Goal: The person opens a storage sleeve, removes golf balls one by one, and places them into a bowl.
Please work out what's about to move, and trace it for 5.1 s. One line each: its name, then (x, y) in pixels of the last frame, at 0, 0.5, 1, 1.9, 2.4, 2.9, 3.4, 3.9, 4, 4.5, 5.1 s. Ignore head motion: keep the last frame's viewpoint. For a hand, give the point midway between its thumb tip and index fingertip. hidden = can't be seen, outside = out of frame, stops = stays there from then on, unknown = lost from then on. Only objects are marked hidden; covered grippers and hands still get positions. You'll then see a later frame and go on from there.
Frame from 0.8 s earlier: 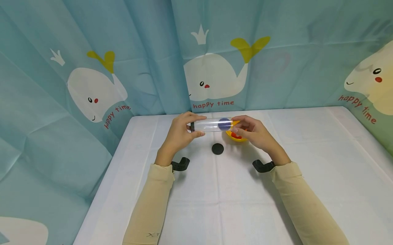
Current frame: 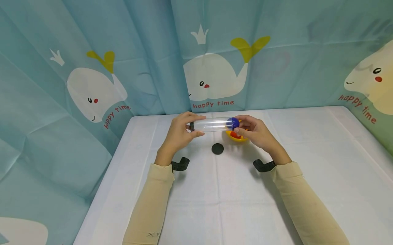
blue golf ball: (233, 124) (234, 123) (236, 123) (240, 121) (247, 119) (249, 119) (251, 121) (251, 124) (251, 125) (249, 127) (244, 132)
right hand: (234, 125) (235, 125) (235, 126) (240, 122) (246, 119) (248, 120) (251, 122) (251, 125) (251, 126) (249, 128) (249, 128)

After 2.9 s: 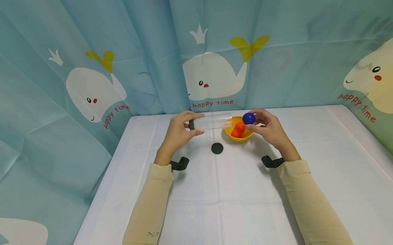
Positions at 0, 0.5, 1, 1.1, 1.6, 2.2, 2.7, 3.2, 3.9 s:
clear plastic tube with black end: (211, 122) (210, 121) (210, 120) (210, 120) (209, 120) (209, 118) (205, 113) (197, 112) (194, 122)
blue golf ball: (249, 118) (251, 120) (251, 124) (251, 124) (249, 126) (244, 131) stops
left hand: (204, 123) (204, 123) (204, 123) (204, 123) (204, 123) (204, 122) (201, 117) (198, 118) (197, 126)
right hand: (248, 119) (250, 121) (250, 124) (250, 125) (248, 127) (248, 128) (253, 122) (257, 119) (259, 121)

